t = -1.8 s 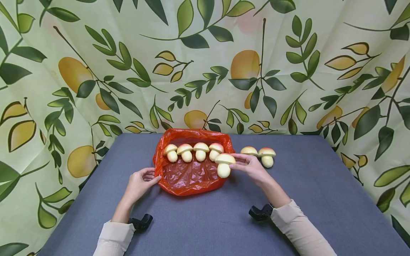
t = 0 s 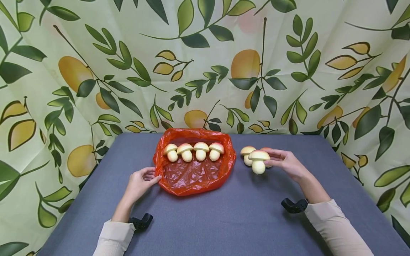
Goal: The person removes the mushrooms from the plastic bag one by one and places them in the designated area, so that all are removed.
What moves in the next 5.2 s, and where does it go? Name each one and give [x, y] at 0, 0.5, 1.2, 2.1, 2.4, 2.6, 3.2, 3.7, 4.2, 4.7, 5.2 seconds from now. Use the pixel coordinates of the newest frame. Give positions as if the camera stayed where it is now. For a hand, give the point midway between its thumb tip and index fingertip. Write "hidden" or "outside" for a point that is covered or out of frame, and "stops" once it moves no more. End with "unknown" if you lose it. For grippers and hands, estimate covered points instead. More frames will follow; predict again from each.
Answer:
cream mushroom with reddish cap: [259, 161] [269, 158] [280, 155] [286, 156] stops
right hand: [265, 157] [277, 154] [287, 152] [295, 154] [295, 155] [295, 156] [291, 155] [291, 154] [292, 154] [298, 153] [299, 152]

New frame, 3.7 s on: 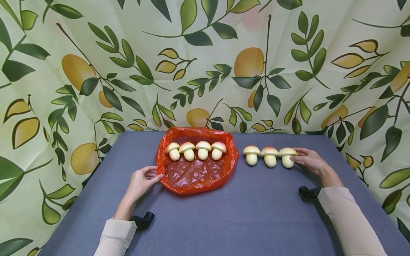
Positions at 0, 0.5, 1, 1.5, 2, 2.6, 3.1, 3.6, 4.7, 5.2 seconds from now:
right hand: [294, 154] [295, 154] [301, 153] [303, 152] [301, 150] [291, 150] [276, 156] [263, 160] [240, 160] [230, 158]

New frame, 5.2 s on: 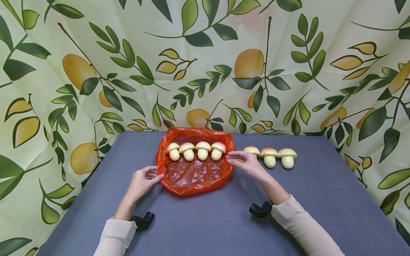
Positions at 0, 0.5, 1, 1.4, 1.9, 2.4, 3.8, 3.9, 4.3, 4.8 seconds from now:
cream mushroom with reddish cap: [218, 150] [218, 150] [218, 150] [217, 150] [217, 152] [212, 160] stops
right hand: [230, 159] [224, 152] [221, 146] [220, 145] [220, 148] [217, 155] stops

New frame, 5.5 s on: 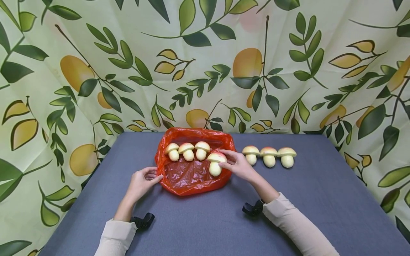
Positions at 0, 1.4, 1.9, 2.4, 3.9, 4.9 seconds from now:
cream mushroom with reddish cap: [217, 163] [237, 169] [244, 172] [250, 175] [255, 176] [254, 172]
right hand: [221, 158] [241, 164] [250, 167] [255, 170] [259, 171] [260, 168]

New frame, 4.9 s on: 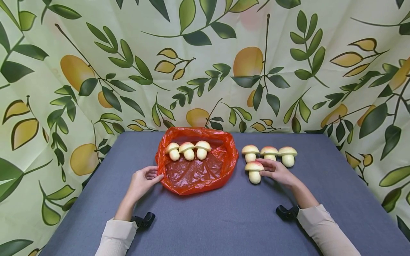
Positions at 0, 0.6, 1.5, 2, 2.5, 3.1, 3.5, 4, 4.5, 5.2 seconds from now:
right hand: [260, 167] [263, 166] [263, 161] [252, 160] [241, 157] [230, 156] [220, 155] [210, 157] [209, 151] [208, 146]

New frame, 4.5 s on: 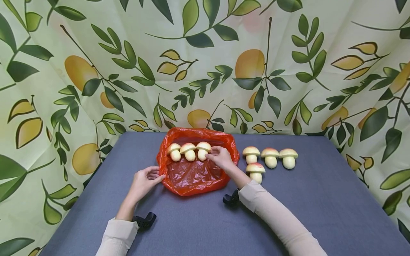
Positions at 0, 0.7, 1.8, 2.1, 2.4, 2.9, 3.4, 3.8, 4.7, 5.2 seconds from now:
cream mushroom with reddish cap: [203, 150] [204, 150] [203, 150] [203, 150] [203, 151] [203, 152] [203, 154] [205, 156] [209, 163] [215, 164]
right hand: [210, 152] [209, 147] [208, 147] [208, 148] [208, 148] [207, 149] [208, 150] [210, 153] [215, 159] [220, 161]

